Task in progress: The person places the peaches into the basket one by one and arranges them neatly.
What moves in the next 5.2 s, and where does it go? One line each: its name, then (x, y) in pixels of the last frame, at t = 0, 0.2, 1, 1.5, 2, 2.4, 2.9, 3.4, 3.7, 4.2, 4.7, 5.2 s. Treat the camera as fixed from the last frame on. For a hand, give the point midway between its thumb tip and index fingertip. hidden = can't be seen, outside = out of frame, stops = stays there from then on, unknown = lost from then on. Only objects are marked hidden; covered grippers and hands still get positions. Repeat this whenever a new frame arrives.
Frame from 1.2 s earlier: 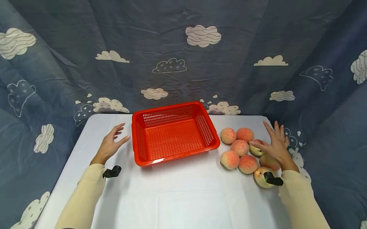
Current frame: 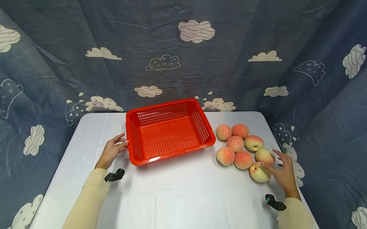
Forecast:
pale yellow peach: (260, 172) (260, 172) (260, 172) (260, 172) (261, 172) (262, 168) (255, 154) (237, 140) (224, 133) (208, 124) (193, 116) (178, 112)
right hand: (272, 155) (269, 161) (264, 168) (265, 169) (266, 169) (267, 165) (260, 152) (242, 137) (229, 131) (214, 122) (199, 115) (184, 110)

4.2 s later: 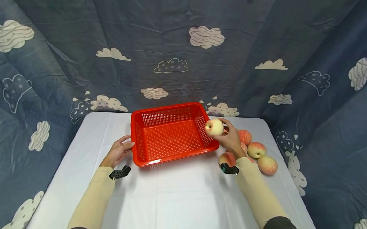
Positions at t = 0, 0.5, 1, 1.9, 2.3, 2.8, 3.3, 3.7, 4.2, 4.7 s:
pale yellow peach: (214, 128) (199, 119) (184, 114) (160, 118) (153, 124) (149, 127) stops
right hand: (219, 126) (204, 118) (189, 113) (165, 116) (157, 122) (153, 126) (152, 125) (157, 124) (169, 126) (187, 128)

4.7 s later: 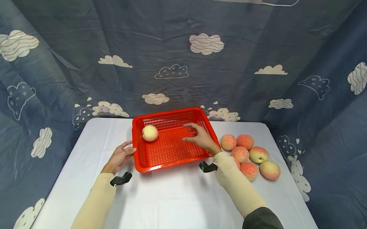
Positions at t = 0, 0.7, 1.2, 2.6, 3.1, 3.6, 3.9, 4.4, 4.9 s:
yellow peach with pink blush: (270, 170) (270, 170) (270, 170) (270, 170) (269, 170) (271, 171) (273, 171) (273, 163) (263, 154)
right hand: (188, 133) (223, 138) (245, 145) (275, 162) (272, 164) (274, 165) (277, 164) (276, 157) (266, 149)

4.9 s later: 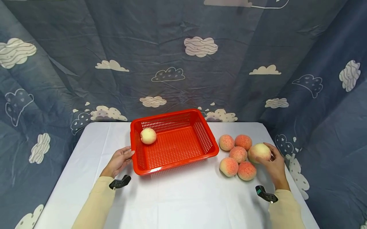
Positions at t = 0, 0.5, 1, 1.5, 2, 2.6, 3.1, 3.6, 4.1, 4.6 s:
yellow peach with pink blush: (260, 153) (244, 143) (226, 134) (207, 127) (190, 122) (173, 123) (165, 129) (163, 132) stops
right hand: (263, 148) (246, 139) (228, 131) (209, 125) (193, 122) (177, 123) (168, 128) (166, 131) (168, 131) (174, 128)

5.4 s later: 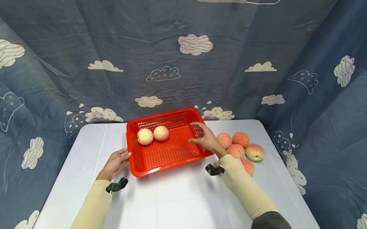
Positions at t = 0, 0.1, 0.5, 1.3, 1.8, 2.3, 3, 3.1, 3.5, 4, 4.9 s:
reddish pink peach: (246, 168) (246, 168) (246, 168) (246, 168) (246, 168) (244, 169) (248, 169) (249, 168) (249, 164) (248, 156) (225, 136)
right hand: (194, 132) (198, 132) (212, 136) (241, 149) (245, 160) (245, 166) (251, 166) (251, 165) (253, 160) (252, 153) (228, 133)

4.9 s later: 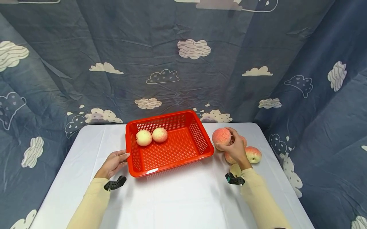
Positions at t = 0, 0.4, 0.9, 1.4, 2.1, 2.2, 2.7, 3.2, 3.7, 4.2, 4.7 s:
reddish pink peach: (222, 137) (212, 129) (197, 125) (186, 124) (176, 129) (174, 131) (173, 132) stops
right hand: (226, 135) (215, 127) (201, 123) (189, 123) (180, 128) (179, 128) (178, 129) (177, 130) (179, 129) (185, 127) (198, 131)

